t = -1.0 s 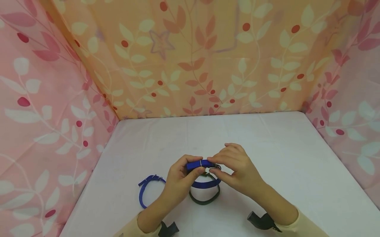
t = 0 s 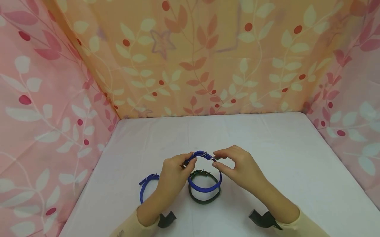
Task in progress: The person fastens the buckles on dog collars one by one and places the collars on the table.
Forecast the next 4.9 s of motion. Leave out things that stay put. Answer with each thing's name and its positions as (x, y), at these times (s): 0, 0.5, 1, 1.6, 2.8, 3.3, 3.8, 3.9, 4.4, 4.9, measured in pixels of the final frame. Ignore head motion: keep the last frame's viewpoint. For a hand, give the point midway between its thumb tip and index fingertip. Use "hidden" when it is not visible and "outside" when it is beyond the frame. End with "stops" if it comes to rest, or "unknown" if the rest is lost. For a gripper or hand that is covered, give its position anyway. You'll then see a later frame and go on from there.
blue dog collar: (205, 172) (203, 167) (212, 165) (236, 172) (252, 185) stops
left hand: (195, 158) (193, 153) (197, 156) (219, 165) (236, 180) (239, 180) (239, 180) (239, 180) (227, 177) (203, 179)
right hand: (212, 162) (214, 162) (223, 155) (246, 163) (260, 177) stops

